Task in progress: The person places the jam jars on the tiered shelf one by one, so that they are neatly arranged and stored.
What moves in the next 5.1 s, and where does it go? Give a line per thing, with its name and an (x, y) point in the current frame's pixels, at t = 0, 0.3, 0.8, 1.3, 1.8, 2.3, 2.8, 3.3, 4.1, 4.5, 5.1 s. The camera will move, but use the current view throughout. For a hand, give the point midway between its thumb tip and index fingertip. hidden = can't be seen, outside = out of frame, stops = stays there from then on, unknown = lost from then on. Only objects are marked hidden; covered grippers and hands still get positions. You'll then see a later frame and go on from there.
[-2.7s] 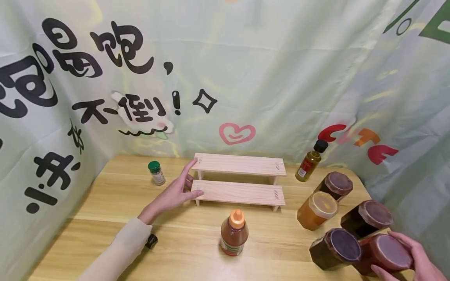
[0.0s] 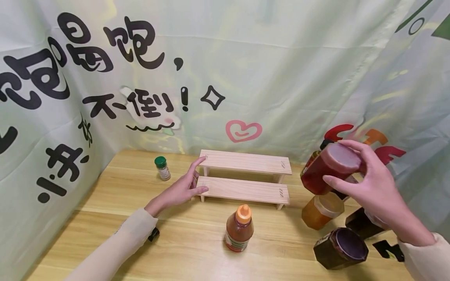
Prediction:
red jam jar: (330, 169) (307, 161) (278, 152) (247, 149) (235, 150) stops
right hand: (338, 160) (314, 152) (282, 143) (252, 142) (239, 143) (236, 140) (236, 140) (247, 138) (300, 159) (331, 186) (354, 225)

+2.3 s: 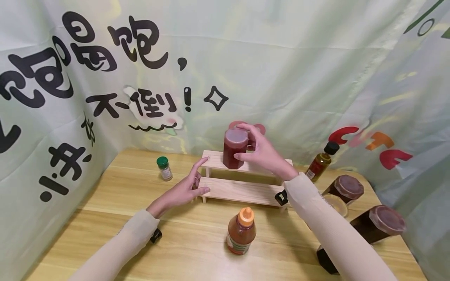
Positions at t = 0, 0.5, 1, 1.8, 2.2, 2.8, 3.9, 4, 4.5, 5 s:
dark purple jam jar: (326, 261) (326, 261) (326, 261) (326, 261) (326, 261) (326, 261) (361, 257) (360, 257) (361, 254) (380, 245)
right hand: (239, 141) (239, 141) (250, 140) (305, 161) (335, 190) (359, 230) (352, 252) (351, 252) (353, 245) (368, 233)

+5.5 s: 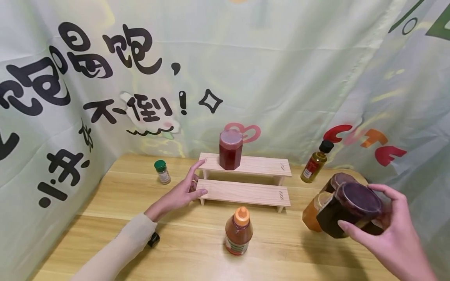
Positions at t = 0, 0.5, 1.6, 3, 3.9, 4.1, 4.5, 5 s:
dark purple jam jar: (349, 211) (325, 185) (283, 159) (264, 152) stops
right hand: (362, 205) (337, 180) (292, 152) (271, 146) (295, 154) (311, 161) (333, 179) (336, 200)

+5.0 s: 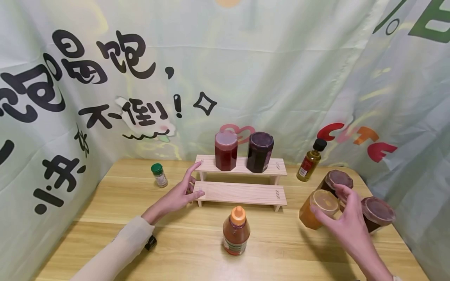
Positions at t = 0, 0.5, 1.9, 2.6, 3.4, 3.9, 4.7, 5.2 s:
orange jam jar: (318, 209) (319, 210) (301, 205) (262, 193) (230, 185) (219, 185) (212, 180) (211, 180)
right hand: (330, 197) (327, 203) (310, 197) (272, 188) (239, 182) (227, 180) (220, 179) (220, 179)

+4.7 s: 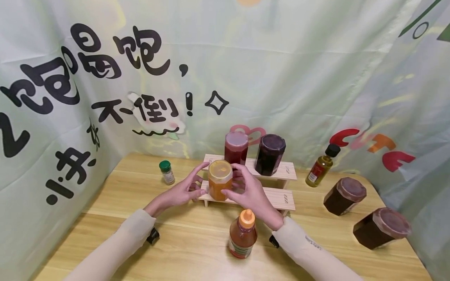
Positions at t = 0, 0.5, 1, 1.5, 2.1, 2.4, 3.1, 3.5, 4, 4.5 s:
right hand: (229, 179) (228, 180) (238, 180) (257, 181) (303, 181) (327, 182) (386, 184) (400, 200) (397, 217) (395, 222)

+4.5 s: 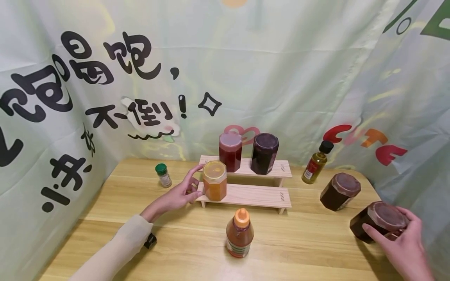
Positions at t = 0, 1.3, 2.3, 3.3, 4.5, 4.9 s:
dark brown jam jar: (377, 222) (349, 220) (296, 200) (253, 190) (246, 185) (245, 183)
right hand: (390, 216) (362, 214) (307, 195) (262, 188) (258, 186) (257, 186)

